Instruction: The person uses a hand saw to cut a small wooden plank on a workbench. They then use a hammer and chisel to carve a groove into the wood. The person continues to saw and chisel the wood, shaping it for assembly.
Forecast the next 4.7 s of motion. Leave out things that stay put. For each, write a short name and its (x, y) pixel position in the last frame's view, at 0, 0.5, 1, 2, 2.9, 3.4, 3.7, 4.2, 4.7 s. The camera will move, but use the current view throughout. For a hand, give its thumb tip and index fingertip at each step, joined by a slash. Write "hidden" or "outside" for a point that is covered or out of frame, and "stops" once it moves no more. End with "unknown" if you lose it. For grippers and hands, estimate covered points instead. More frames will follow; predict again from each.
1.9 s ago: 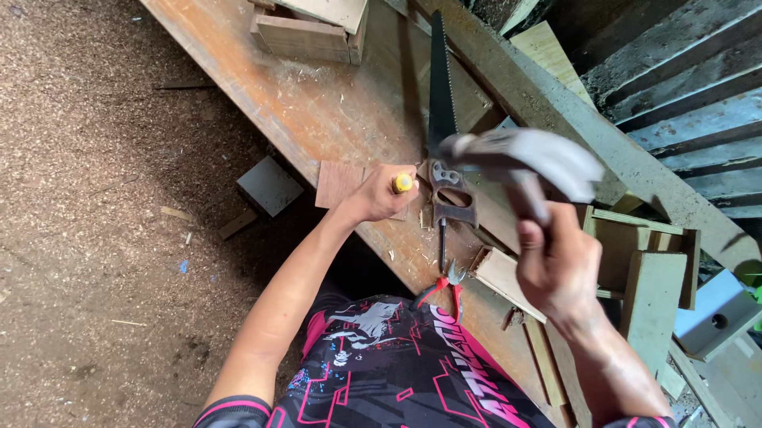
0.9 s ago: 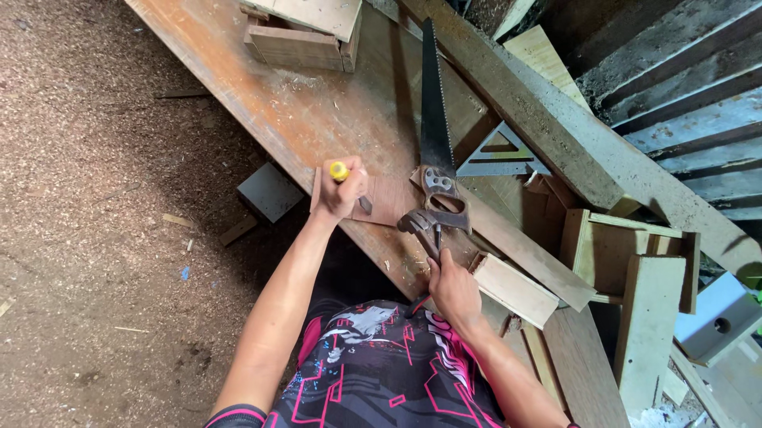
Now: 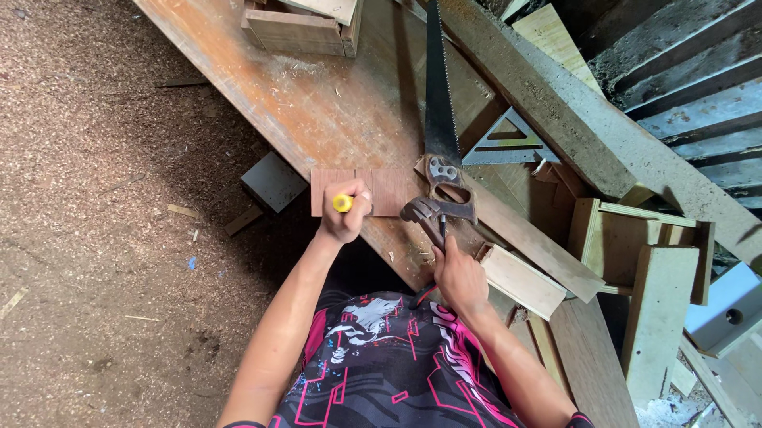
claw hammer: (436, 235) (517, 200) (498, 213) (463, 228) (463, 215) (435, 257) (430, 260) (439, 250) (467, 205)
yellow-handled chisel: (349, 204) (383, 196) (389, 202) (386, 204) (361, 186) (312, 179) (332, 184) (340, 185) (348, 185)
left hand: (364, 194)/(355, 210) (399, 193)/(385, 199) (406, 202)/(395, 203) (407, 210)/(415, 201) (380, 178)/(371, 192) (307, 164)/(306, 178) (335, 168)/(333, 182) (347, 172)/(343, 186) (359, 174)/(354, 188)
right hand: (435, 248)/(449, 250) (507, 225)/(516, 232) (495, 232)/(505, 217) (462, 246)/(475, 238) (460, 230)/(471, 233) (435, 270)/(447, 273) (432, 275)/(443, 276) (440, 263)/(451, 269) (465, 224)/(474, 225)

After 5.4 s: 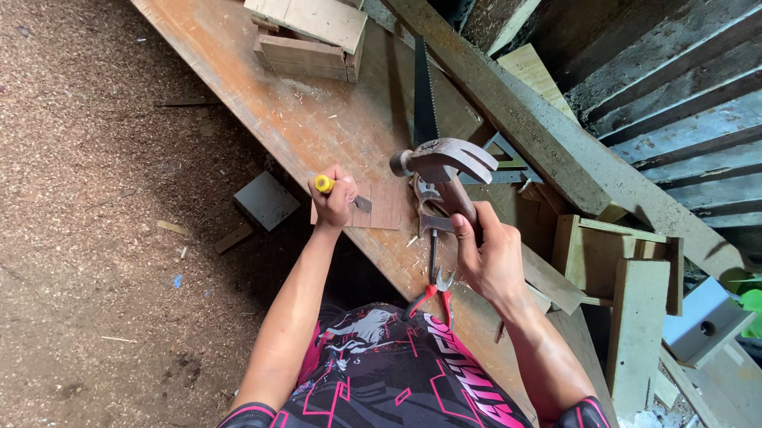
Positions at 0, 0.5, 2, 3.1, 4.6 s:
claw hammer: (457, 200) (451, 201) (451, 197) (439, 215) (449, 244)
yellow-handled chisel: (339, 193) (343, 190) (374, 191) (374, 192) (350, 180)
left hand: (346, 178)/(340, 192) (352, 178)/(349, 190) (388, 185)/(378, 194) (389, 187)/(392, 187) (364, 165)/(360, 180)
right hand: (455, 217)/(462, 214) (451, 221)/(457, 215) (453, 218)/(461, 204) (435, 227)/(444, 219) (445, 250)/(454, 256)

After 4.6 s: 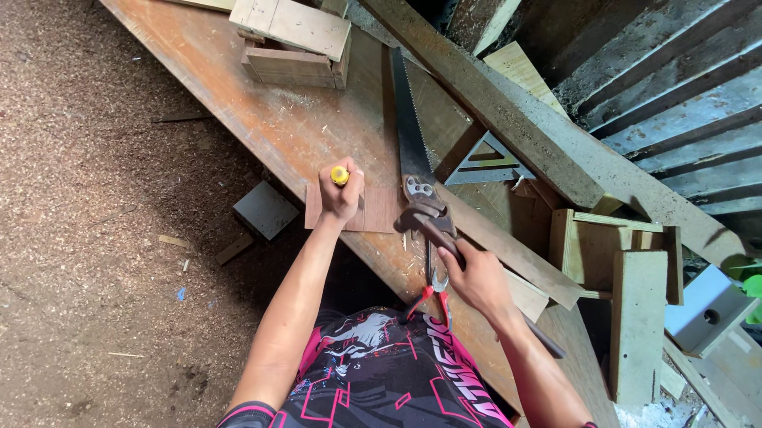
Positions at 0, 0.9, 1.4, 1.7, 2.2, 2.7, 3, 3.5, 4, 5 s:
claw hammer: (446, 244) (443, 191) (459, 177) (432, 206) (435, 192) (477, 176) (444, 197) (435, 203) (447, 258) (483, 253)
yellow-handled chisel: (345, 184) (360, 186) (368, 186) (369, 191) (372, 187) (370, 187) (367, 188) (366, 187) (348, 172) (408, 156)
left hand: (358, 169)/(355, 184) (372, 175)/(367, 187) (382, 177)/(374, 190) (388, 181)/(391, 183) (389, 179)/(388, 185) (383, 179)/(371, 189) (383, 179)/(376, 189) (386, 180)/(386, 185) (360, 153)/(353, 171) (399, 168)/(402, 155)
right hand: (442, 250)/(452, 255) (440, 207)/(448, 201) (455, 199)/(466, 193) (427, 214)/(442, 208) (432, 209)/(447, 204) (464, 197)/(470, 192) (441, 210)/(454, 205) (436, 218)/(451, 211) (439, 267)/(451, 265) (474, 259)/(489, 250)

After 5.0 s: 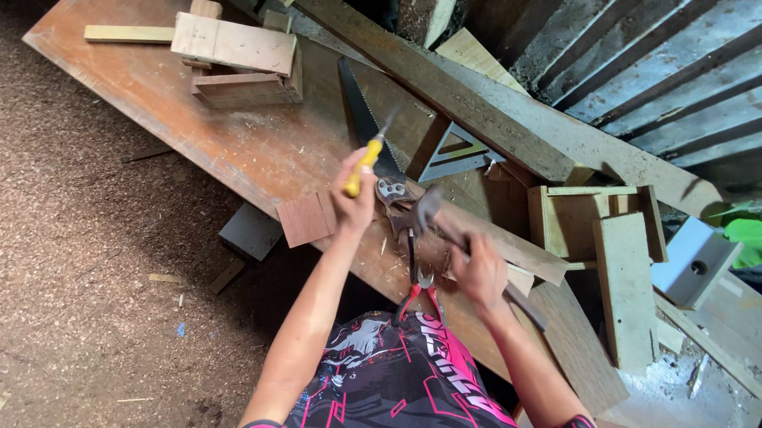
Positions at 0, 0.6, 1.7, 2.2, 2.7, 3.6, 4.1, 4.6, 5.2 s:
claw hammer: (460, 241) (528, 238) (503, 206) stops
yellow-handled chisel: (370, 155) (460, 197) (450, 205) stops
hand saw: (368, 137) (368, 137) (372, 143) (339, 154) (214, 217) (183, 217) (143, 224) (134, 228) (135, 229)
small reddish wooden plank: (317, 216) (317, 216) (317, 216) (293, 212) (209, 217) (182, 202) stops
left hand: (364, 168)/(364, 154) (462, 218)/(463, 192) (324, 210)/(273, 186) (270, 207)/(272, 225) (217, 219)/(221, 229) (201, 205)/(202, 218) stops
right hand: (452, 248)/(466, 238) (494, 212)/(513, 199) (387, 227)/(396, 203) (377, 234)/(387, 219) (315, 252)/(319, 245) (304, 240)/(308, 244) (283, 240)/(289, 245) stops

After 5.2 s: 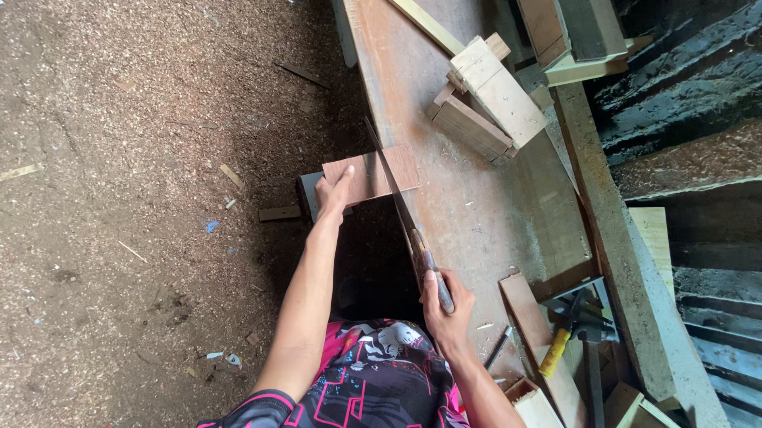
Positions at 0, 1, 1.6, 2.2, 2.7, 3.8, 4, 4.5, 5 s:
hand saw: (404, 210) (381, 151) (402, 185) (405, 197) (379, 147) (406, 201) (406, 201) (385, 151) (392, 166)
small reddish wooden plank: (370, 175) (370, 184) (371, 175) (371, 177) (368, 174) (374, 182) (377, 188) (374, 191) (373, 184)
right hand: (430, 275)/(428, 278) (396, 189)/(399, 197) (425, 233)/(424, 237) (431, 249)/(431, 254) (399, 193)/(401, 199) (431, 255)/(430, 262) (431, 248)/(430, 257) (403, 169)/(406, 180) (407, 212)/(405, 217)

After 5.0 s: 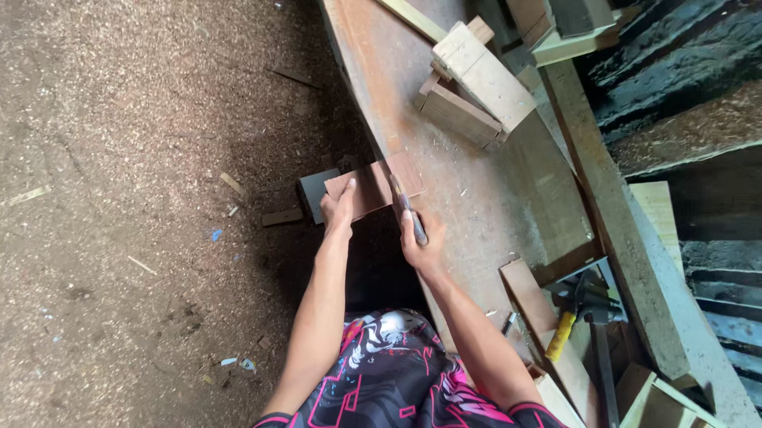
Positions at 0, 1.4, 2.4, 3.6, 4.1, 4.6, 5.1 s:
hand saw: (388, 169) (386, 155) (395, 178) (408, 210) (393, 178) (378, 149) (388, 168)
right hand: (406, 213)/(404, 219) (408, 175)/(414, 187) (428, 232)/(425, 239) (446, 263)/(445, 274) (415, 198)/(423, 214) (396, 187)/(398, 190) (411, 215)/(409, 217)

